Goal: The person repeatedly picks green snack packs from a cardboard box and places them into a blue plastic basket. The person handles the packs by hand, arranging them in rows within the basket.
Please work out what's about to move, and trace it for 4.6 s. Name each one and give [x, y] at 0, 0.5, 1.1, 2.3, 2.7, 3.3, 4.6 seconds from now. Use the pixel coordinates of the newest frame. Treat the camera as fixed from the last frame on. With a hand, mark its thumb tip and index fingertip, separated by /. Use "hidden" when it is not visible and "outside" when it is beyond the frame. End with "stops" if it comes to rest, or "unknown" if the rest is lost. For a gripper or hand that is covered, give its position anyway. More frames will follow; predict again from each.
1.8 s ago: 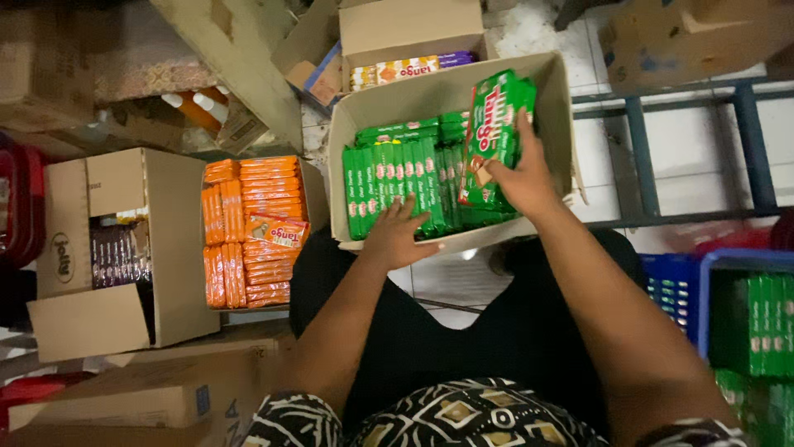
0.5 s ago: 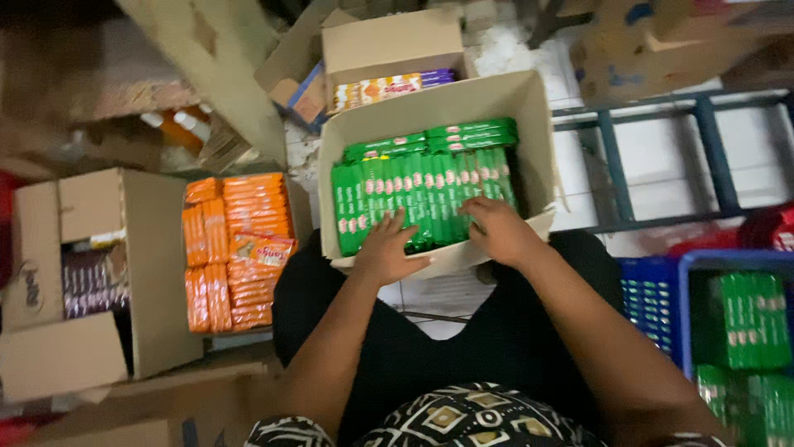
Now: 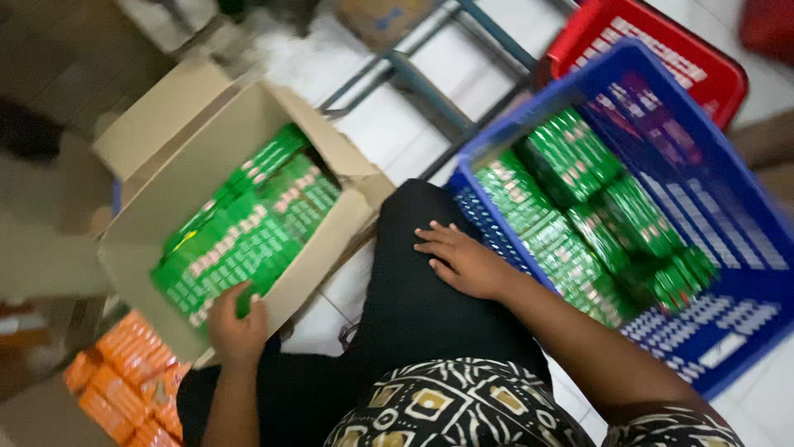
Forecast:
bunch of green Tango wafer packs: [558, 166] [558, 166] [552, 156] [323, 213] [209, 211] [253, 224] [256, 212]
left hand: [256, 305]/[249, 288] [485, 259]/[493, 231] [494, 248]/[501, 235] [236, 307]/[233, 288] [231, 307]/[237, 301] [226, 309]/[235, 304] [260, 301]/[262, 289]
right hand: [433, 266]/[416, 255] [552, 196]/[549, 181] [549, 189]/[579, 157] [350, 257]/[331, 184] [208, 251]/[184, 203] [267, 264]/[260, 248] [438, 304]/[420, 285]

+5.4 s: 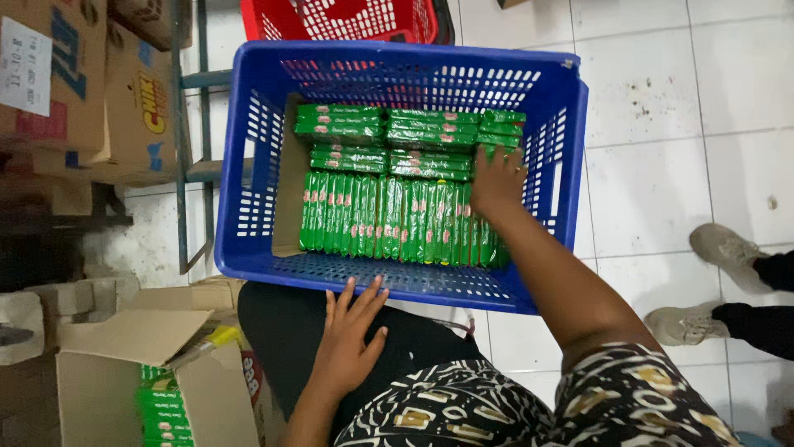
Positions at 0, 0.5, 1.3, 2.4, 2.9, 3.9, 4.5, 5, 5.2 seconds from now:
bunch of green Tango wafer packs: [498, 156] [493, 170] [329, 208] [48, 433] [129, 390] [128, 388] [138, 369] stops
left hand: [385, 335]/[388, 295] [378, 339]/[386, 303] [287, 377]/[288, 354] outside outside outside outside [246, 312]/[227, 284] [267, 296]/[257, 266]
right hand: [478, 203]/[485, 149] [495, 190]/[493, 161] [328, 239]/[313, 170] outside [113, 429]/[76, 413] [140, 439]/[138, 414] [203, 389]/[199, 384] [278, 221]/[265, 222] [310, 175]/[302, 164]

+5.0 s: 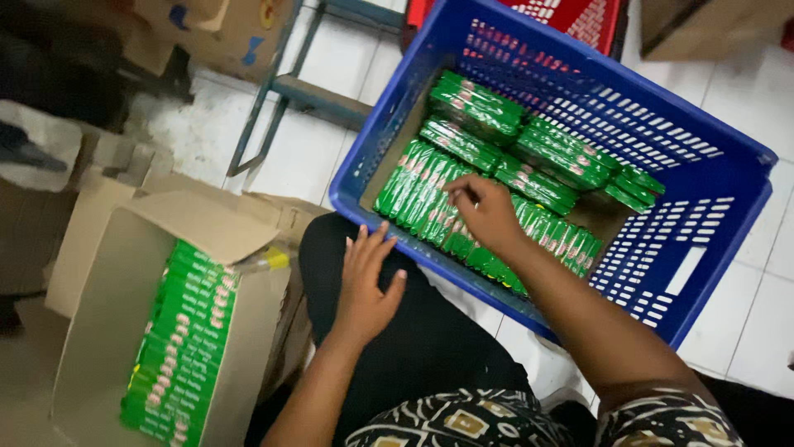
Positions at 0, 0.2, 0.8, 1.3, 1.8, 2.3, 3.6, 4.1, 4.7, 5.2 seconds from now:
bunch of green Tango wafer packs: [476, 106] [476, 106] [466, 116] [477, 171] [408, 228] [253, 273] [172, 315] [158, 316] stops
left hand: [402, 279]/[397, 244] [422, 271]/[420, 235] [423, 263]/[423, 237] [415, 284]/[422, 259] [242, 398]/[237, 387] [237, 338]/[210, 311] [211, 364]/[172, 354] [217, 364]/[178, 352] [264, 344]/[256, 330] [415, 242]/[424, 212]
right hand: [458, 200]/[445, 196] [482, 163]/[478, 149] [473, 142]/[489, 106] [491, 195]/[490, 160] [419, 262]/[389, 251] [239, 340]/[194, 296] [138, 335]/[116, 321] [178, 304]/[144, 289] [304, 315]/[282, 303] [449, 272]/[429, 267]

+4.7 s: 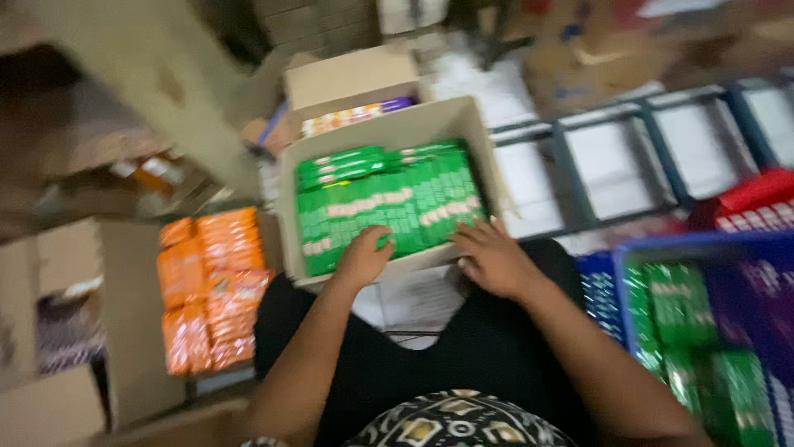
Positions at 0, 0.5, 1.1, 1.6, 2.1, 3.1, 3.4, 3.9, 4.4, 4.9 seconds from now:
bunch of green Tango wafer packs: outside outside outside outside outside [431, 277] [399, 161] [406, 110] [401, 101] [408, 114]
left hand: [392, 249]/[393, 237] [587, 312]/[612, 304] [642, 367]/[658, 362] [650, 377]/[662, 369] [634, 376]/[653, 364] [388, 263]/[384, 239] [330, 205]/[338, 197] [336, 215]/[334, 203] stops
right hand: [460, 267]/[452, 246] [587, 351]/[570, 334] outside outside outside [414, 287]/[405, 232] [398, 189]/[403, 133] [392, 126]/[376, 94] [389, 118]/[364, 84] [395, 131]/[382, 99]

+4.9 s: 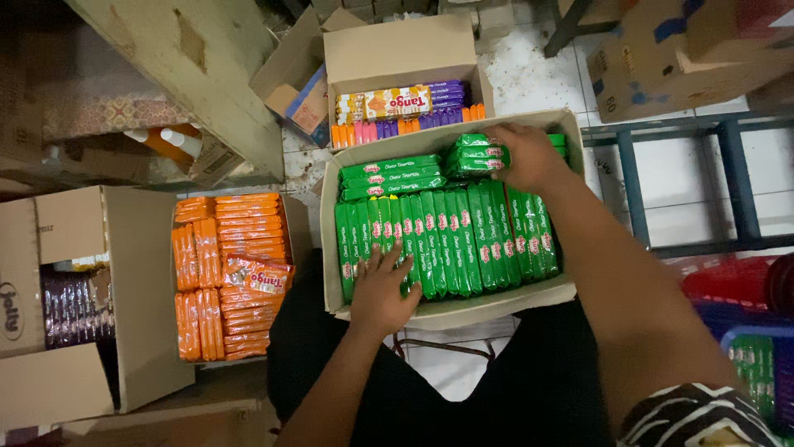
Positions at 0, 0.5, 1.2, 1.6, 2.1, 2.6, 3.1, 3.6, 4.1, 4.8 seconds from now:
bunch of green Tango wafer packs: outside outside outside outside outside outside outside outside outside [407, 240]
left hand: [418, 289]/[412, 266] [417, 287]/[413, 264] [416, 288]/[413, 265] [416, 302]/[412, 279] [455, 316]/[461, 304] outside outside outside [492, 375]/[508, 373] [322, 349]/[309, 313]
right hand: [493, 182]/[484, 142] [465, 183]/[466, 154] [472, 203]/[495, 166] [490, 275]/[493, 256] [661, 445]/[643, 411] outside outside outside outside [392, 287]/[417, 238]

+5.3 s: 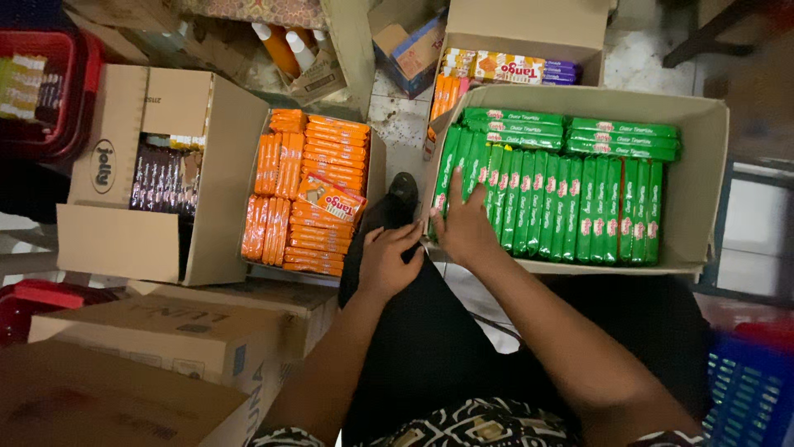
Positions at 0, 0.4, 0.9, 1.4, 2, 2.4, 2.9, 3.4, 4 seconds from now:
bunch of green Tango wafer packs: [462, 174] [507, 173] [422, 177] stops
left hand: [422, 254]/[425, 227] [449, 241]/[458, 220] [397, 271]/[399, 269] [547, 363]/[538, 348] outside outside outside outside outside
right hand: [436, 215]/[459, 177] [475, 209]/[504, 175] [579, 324]/[573, 307] [688, 421]/[673, 400] outside outside outside outside outside

